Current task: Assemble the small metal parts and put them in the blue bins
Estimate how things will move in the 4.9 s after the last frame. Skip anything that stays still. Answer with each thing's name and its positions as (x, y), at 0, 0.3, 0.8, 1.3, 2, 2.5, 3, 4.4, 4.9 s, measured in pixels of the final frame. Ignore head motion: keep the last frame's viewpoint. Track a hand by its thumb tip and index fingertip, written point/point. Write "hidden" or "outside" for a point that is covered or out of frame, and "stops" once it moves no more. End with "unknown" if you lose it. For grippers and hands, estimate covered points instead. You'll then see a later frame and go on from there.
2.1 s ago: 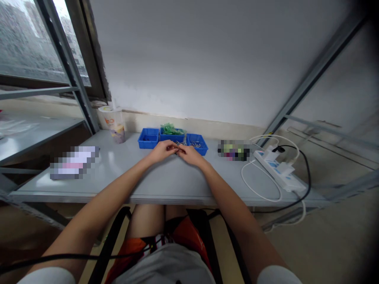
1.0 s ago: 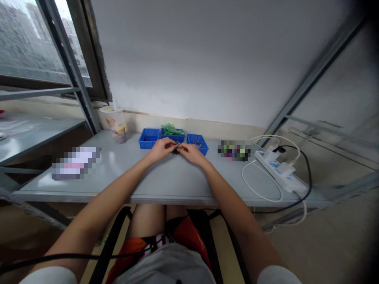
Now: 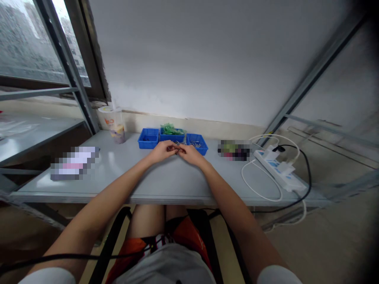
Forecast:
left hand: (177, 150)/(178, 149) (177, 152)/(179, 151) (173, 148)/(175, 148) (172, 150)/(173, 151) (146, 138)/(144, 137) (168, 154)/(168, 153) (162, 151)/(164, 151) (175, 152)/(176, 154) (175, 151)/(175, 151)

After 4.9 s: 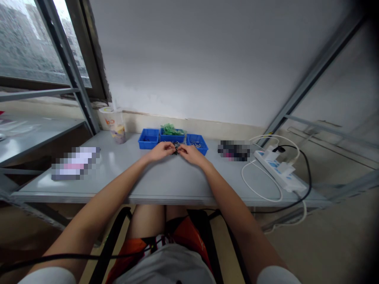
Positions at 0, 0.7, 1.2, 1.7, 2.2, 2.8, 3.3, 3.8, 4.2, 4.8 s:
right hand: (179, 152)/(177, 152) (179, 149)/(178, 150) (179, 150)/(176, 148) (178, 152)/(175, 149) (177, 153)/(170, 149) (178, 152)/(172, 151) (180, 151)/(175, 150) (179, 150)/(176, 148) (179, 152)/(176, 152) (178, 155)/(175, 156)

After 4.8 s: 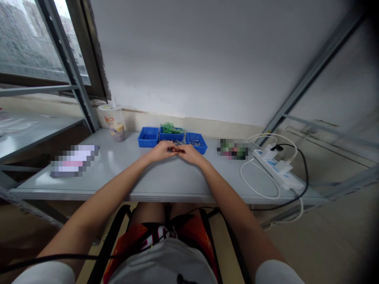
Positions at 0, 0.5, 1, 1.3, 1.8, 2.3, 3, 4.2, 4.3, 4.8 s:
left hand: (176, 153)/(178, 152) (172, 151)/(173, 152) (153, 136)/(151, 134) (170, 148)/(171, 148) (170, 155)/(172, 152) (172, 155)/(174, 154) (172, 154)/(173, 154) (169, 151)/(170, 152) (168, 150)/(170, 150) (171, 145)/(172, 145)
right hand: (177, 153)/(174, 155) (178, 150)/(174, 151) (178, 152)/(175, 151) (178, 153)/(175, 153) (178, 154)/(174, 153) (178, 154)/(175, 154) (178, 154)/(175, 154) (178, 154)/(175, 154) (178, 153)/(175, 153) (179, 149)/(177, 146)

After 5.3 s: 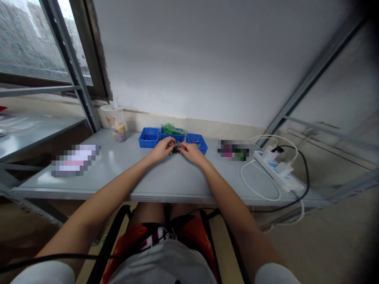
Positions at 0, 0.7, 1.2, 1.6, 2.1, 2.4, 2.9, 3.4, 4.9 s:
left hand: (174, 145)/(175, 143) (176, 148)/(178, 149) (177, 148)/(177, 151) (174, 148)/(174, 149) (174, 147)/(175, 148) (176, 147)/(178, 147) (176, 150)/(177, 149) (176, 152)/(176, 151) (176, 147)/(178, 146)

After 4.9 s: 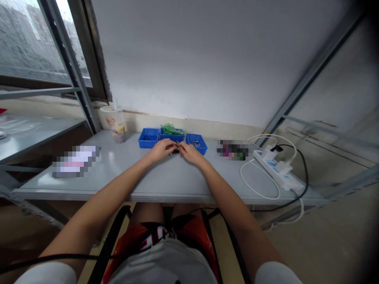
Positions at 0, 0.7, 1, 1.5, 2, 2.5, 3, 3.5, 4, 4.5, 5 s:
left hand: (176, 148)/(178, 147) (175, 147)/(175, 146) (176, 152)/(176, 152) (176, 151)/(175, 151) (174, 155)/(175, 156) (174, 150)/(175, 150) (178, 151)/(180, 150) (174, 146)/(175, 146) (175, 153)/(176, 154) (174, 152)/(176, 153) (175, 150)/(176, 150)

